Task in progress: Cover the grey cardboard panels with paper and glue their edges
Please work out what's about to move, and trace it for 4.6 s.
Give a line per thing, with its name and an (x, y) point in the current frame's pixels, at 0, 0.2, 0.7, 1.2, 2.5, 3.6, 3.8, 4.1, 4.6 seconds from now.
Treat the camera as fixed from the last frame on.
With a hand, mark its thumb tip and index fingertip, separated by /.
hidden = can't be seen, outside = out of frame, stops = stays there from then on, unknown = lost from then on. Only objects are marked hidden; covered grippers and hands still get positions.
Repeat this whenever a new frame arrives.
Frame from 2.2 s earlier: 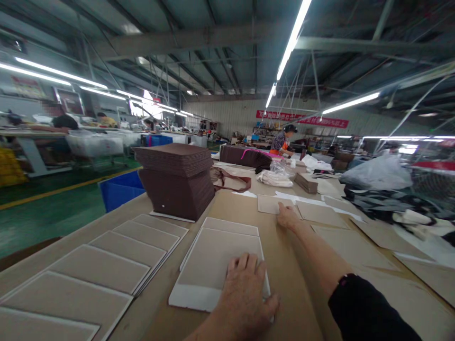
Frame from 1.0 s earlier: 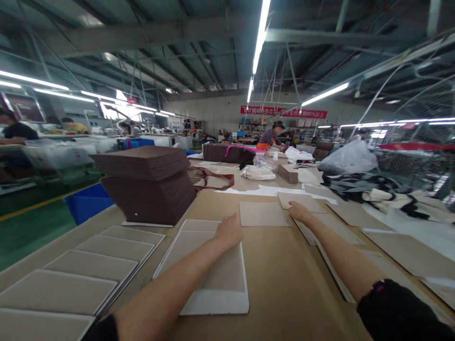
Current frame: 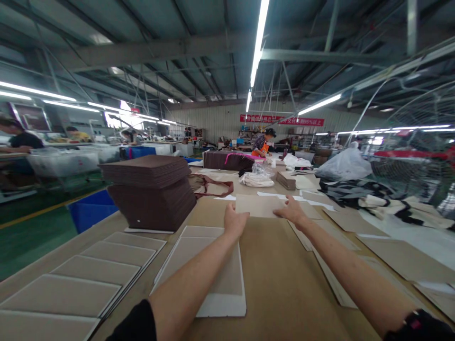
beige cardboard sheet: (260, 206) (253, 192) (300, 180) outside outside outside outside outside outside
left hand: (246, 206)/(240, 204) (237, 194)/(223, 186) (294, 202)/(270, 157) (318, 263)/(311, 269) outside outside outside outside outside
right hand: (276, 204)/(281, 198) (270, 203)/(283, 189) (292, 229)/(293, 207) outside outside outside outside outside outside

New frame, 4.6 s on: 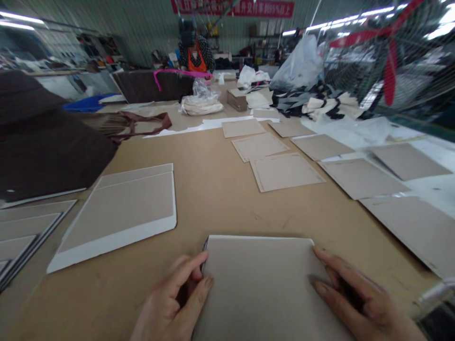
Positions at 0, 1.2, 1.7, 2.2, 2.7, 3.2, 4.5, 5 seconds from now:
beige cardboard sheet: (262, 301) (265, 295) (262, 291) (268, 306) (273, 310) (276, 311) (100, 247) (107, 231)
white-backed cover panel: (262, 303) (262, 303) (262, 303) (262, 303) (262, 303) (272, 305) (123, 243) (122, 232)
left hand: (209, 279)/(211, 257) (209, 279)/(214, 260) (210, 281)/(215, 277) (215, 294)/(236, 282) outside/(249, 304) outside/(249, 303) (75, 227)/(82, 227) (87, 219)/(92, 224)

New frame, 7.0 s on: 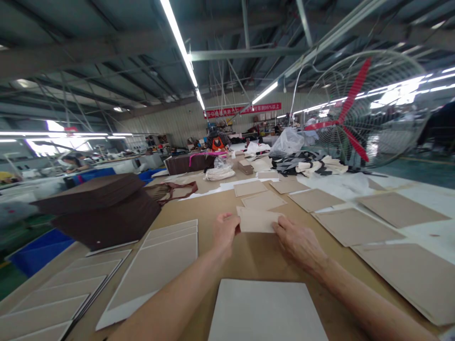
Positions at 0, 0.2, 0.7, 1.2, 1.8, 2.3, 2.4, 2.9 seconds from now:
beige cardboard sheet: (259, 221) (290, 199) (281, 224) (265, 258) (276, 323) outside outside outside
left hand: (236, 210)/(235, 211) (233, 215)/(232, 224) (223, 237)/(228, 248) (205, 251)/(205, 258) (218, 284)/(216, 289) (217, 339)/(224, 319) (218, 331)/(225, 312) (220, 309)/(226, 297)
right hand: (280, 230)/(276, 233) (297, 215)/(302, 232) (285, 254)/(287, 273) (350, 275)/(315, 265) (326, 293)/(322, 270) outside/(334, 339) outside/(331, 332) (318, 329)/(317, 310)

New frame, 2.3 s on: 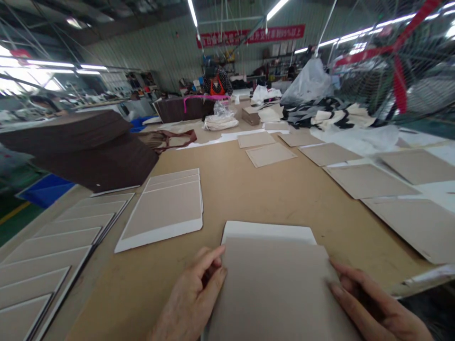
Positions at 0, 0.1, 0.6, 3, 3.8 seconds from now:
beige cardboard sheet: (277, 296) (277, 294) (273, 273) (267, 269) (267, 273)
left hand: (224, 266)/(230, 251) (225, 261)/(231, 247) (226, 245)/(230, 235) (228, 248)/(232, 232) (241, 272)/(248, 253)
right hand: (335, 287)/(329, 268) (332, 279)/(327, 263) (316, 262)/(315, 247) (312, 258)/(311, 249) (308, 278)/(278, 256)

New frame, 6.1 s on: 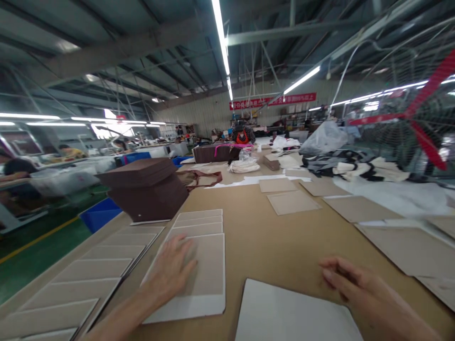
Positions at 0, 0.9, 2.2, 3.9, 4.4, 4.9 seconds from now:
beige cardboard sheet: (293, 202) (287, 206) (341, 250) outside outside outside
left hand: (192, 263)/(194, 246) (271, 206)/(267, 204) (269, 247)/(269, 256) (245, 333)/(247, 340) (249, 314)/(251, 313) (251, 314)/(251, 302)
right hand: (322, 270)/(316, 272) (305, 208)/(308, 205) (360, 289)/(354, 315) unknown

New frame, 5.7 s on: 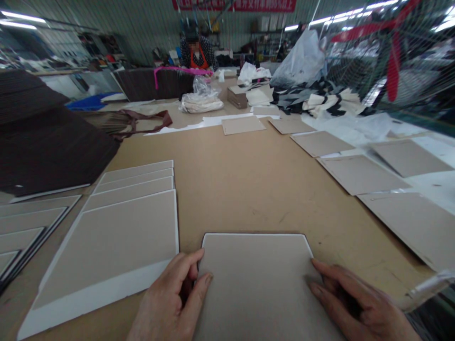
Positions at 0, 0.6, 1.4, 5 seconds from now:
beige cardboard sheet: (257, 298) (257, 305) (267, 299) hidden
white-backed cover panel: (257, 301) (257, 301) (267, 314) hidden
left hand: (208, 273)/(207, 259) (215, 299)/(235, 282) (227, 325)/(239, 290) unknown
right hand: (313, 284)/(305, 269) (311, 301)/(271, 269) (306, 241)/(298, 240) unknown

